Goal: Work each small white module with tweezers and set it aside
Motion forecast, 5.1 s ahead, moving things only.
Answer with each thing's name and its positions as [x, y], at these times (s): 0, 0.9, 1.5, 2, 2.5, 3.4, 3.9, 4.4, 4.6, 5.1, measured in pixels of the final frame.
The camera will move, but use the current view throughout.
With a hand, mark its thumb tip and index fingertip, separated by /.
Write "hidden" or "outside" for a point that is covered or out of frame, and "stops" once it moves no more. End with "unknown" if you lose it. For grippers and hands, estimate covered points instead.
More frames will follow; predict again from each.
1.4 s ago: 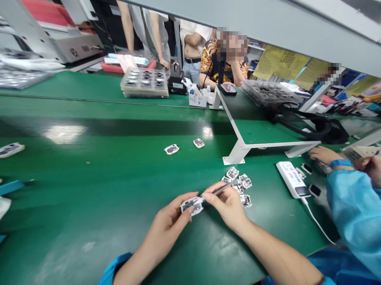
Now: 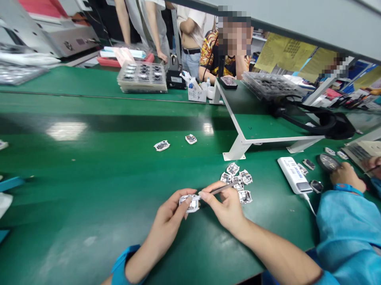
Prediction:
metal tweezers: [217, 191] [217, 188] [217, 186] [215, 190] [215, 189] [221, 187] [223, 183] [217, 186] [216, 188] [215, 203]
small white module: [189, 203] [192, 204] [194, 203] [193, 204] [193, 204] [126, 197] stops
small white module: [190, 139] [190, 139] [190, 139] [190, 139] [190, 139] [171, 139] [178, 169] [189, 204] [186, 203] [186, 201]
left hand: [196, 197]/[197, 194] [191, 196]/[198, 195] [193, 202]/[201, 196] [193, 205]/[200, 196] [191, 199]/[200, 196] [176, 143]/[172, 132] [191, 171]/[184, 166] [197, 210]/[198, 192] stops
right hand: [201, 192]/[201, 193] [200, 193]/[202, 195] [201, 191]/[203, 192] [201, 195]/[203, 194] [201, 193]/[203, 192] [207, 189]/[208, 188] [212, 184]/[212, 183] [205, 187]/[207, 185] [204, 191]/[205, 189] [195, 205]/[194, 203]

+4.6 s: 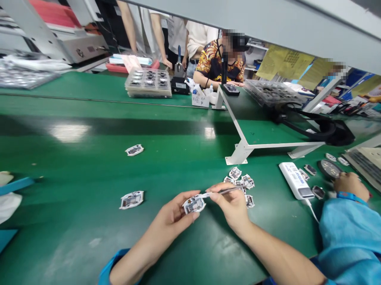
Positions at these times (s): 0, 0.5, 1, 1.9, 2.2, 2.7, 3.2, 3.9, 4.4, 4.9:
metal tweezers: [220, 192] [219, 206] [218, 191] stops
left hand: [200, 212]/[201, 194] [201, 210]/[202, 194] [196, 201]/[200, 198] [199, 208]/[201, 196] [200, 210]/[202, 197] [200, 210]/[203, 197] [199, 204]/[201, 196] [195, 199]/[202, 198] [195, 203]/[202, 199] [196, 206]/[202, 199]
right hand: [209, 194]/[210, 193] [200, 208]/[199, 206] [204, 196]/[207, 197] [205, 196]/[208, 194] [206, 195]/[209, 194] [207, 195]/[209, 194] [206, 195]/[206, 196] [204, 198]/[205, 198] [206, 194]/[207, 195] [206, 195]/[208, 195]

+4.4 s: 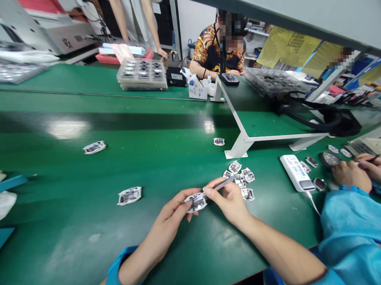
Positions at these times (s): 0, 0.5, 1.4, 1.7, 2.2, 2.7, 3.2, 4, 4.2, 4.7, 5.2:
metal tweezers: [219, 186] [219, 186] [219, 188] [219, 187] [216, 193] [222, 193] [231, 192] [221, 188] [218, 193] [220, 194] [219, 198]
small white module: [196, 203] [196, 202] [196, 203] [196, 203] [153, 174] [143, 176] [132, 178] stops
small white module: [219, 142] [219, 142] [219, 142] [219, 142] [219, 142] [219, 142] [217, 142] [198, 196] [194, 197] [192, 199] [192, 200]
left hand: [194, 198]/[201, 194] [194, 201]/[200, 194] [196, 205]/[201, 194] [195, 201]/[201, 194] [167, 176]/[159, 169] [183, 158]/[178, 148] [213, 148]/[207, 141] [198, 202]/[198, 185] [198, 203]/[197, 186] [200, 207]/[201, 188] [200, 205]/[201, 190]
right hand: [205, 189]/[206, 190] [204, 190]/[206, 190] [204, 192]/[206, 191] [202, 193]/[205, 192] [204, 195]/[205, 193] [204, 197]/[207, 197] [216, 192]/[212, 192] [207, 187]/[207, 189] [203, 193]/[204, 194] [203, 196]/[203, 196] [199, 201]/[199, 204]

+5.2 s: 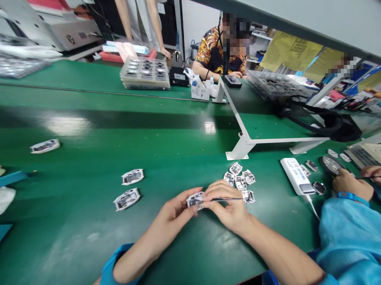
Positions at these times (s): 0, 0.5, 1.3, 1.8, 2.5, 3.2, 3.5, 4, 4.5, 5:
metal tweezers: [221, 199] [221, 188] stops
left hand: [201, 206]/[202, 191] [195, 197]/[200, 193] [202, 202]/[202, 192] [202, 202]/[203, 192] [200, 196]/[202, 193] [196, 194]/[202, 192] [196, 196]/[202, 193] [197, 201]/[203, 195] [198, 202]/[205, 196] [198, 207]/[206, 197]
right hand: [201, 202]/[202, 204] [207, 190]/[208, 191] [208, 188]/[210, 189] [209, 187]/[210, 188] [207, 189]/[207, 191] [204, 194]/[206, 195] [206, 189]/[208, 192] stops

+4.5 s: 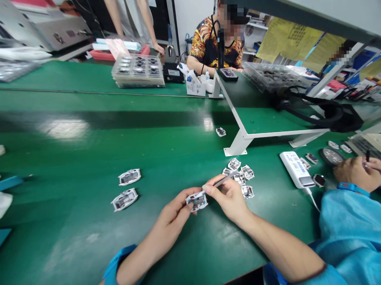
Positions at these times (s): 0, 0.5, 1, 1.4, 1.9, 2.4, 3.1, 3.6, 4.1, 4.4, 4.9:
metal tweezers: [219, 183] [218, 184] [219, 184] [218, 185] [217, 188] [217, 192] [219, 185] [219, 186] [215, 199] [209, 199] [204, 195]
small white module: [197, 201] [197, 204] [197, 204] [197, 203] [196, 204] [194, 203] [196, 202] [196, 202] [150, 181] [143, 182] [143, 182]
small white module: [221, 131] [221, 131] [221, 131] [221, 131] [221, 131] [221, 131] [221, 131] [221, 131] [221, 131] [221, 131] [209, 127]
left hand: [195, 200]/[202, 193] [196, 205]/[204, 195] [195, 208]/[203, 194] [195, 209]/[203, 193] [194, 199]/[202, 199] [191, 202]/[199, 198] [193, 203]/[199, 194] [192, 199]/[200, 195] [156, 183]/[154, 176] [165, 162]/[159, 151] [200, 132]/[200, 126]
right hand: [203, 186]/[205, 188] [202, 189]/[204, 190] [202, 188]/[205, 190] [203, 189]/[205, 190] [201, 192]/[202, 193] [199, 196]/[200, 196] [202, 189]/[205, 191] [202, 190]/[204, 191] [200, 203]/[201, 202] [195, 205]/[198, 203] [193, 202]/[198, 200]

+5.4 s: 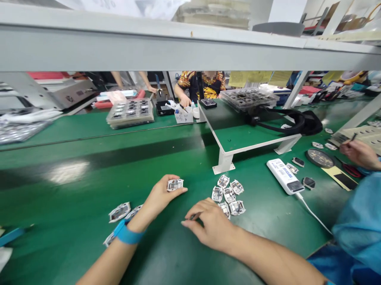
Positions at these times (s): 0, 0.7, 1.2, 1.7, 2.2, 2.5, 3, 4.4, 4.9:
metal tweezers: [193, 217] [201, 208] [199, 207] [201, 204] [200, 206] [202, 203] [201, 203] [200, 208] [201, 204]
small white module: [175, 184] [170, 229] [161, 224] [158, 226] [158, 224] [161, 224] stops
left hand: [187, 187]/[179, 180] [188, 232]/[190, 217] [182, 222]/[186, 214] [177, 218]/[185, 213] [181, 220]/[186, 211] [182, 224]/[185, 212] [184, 225]/[185, 213] [178, 219]/[186, 215] [180, 223]/[187, 216]
right hand: [183, 223]/[185, 223] [186, 213]/[187, 213] [185, 214]/[187, 213] [187, 210]/[190, 211] [187, 213]/[188, 212] [187, 210]/[191, 209] [188, 207]/[191, 209] [182, 216]/[186, 217] [186, 212]/[188, 212]

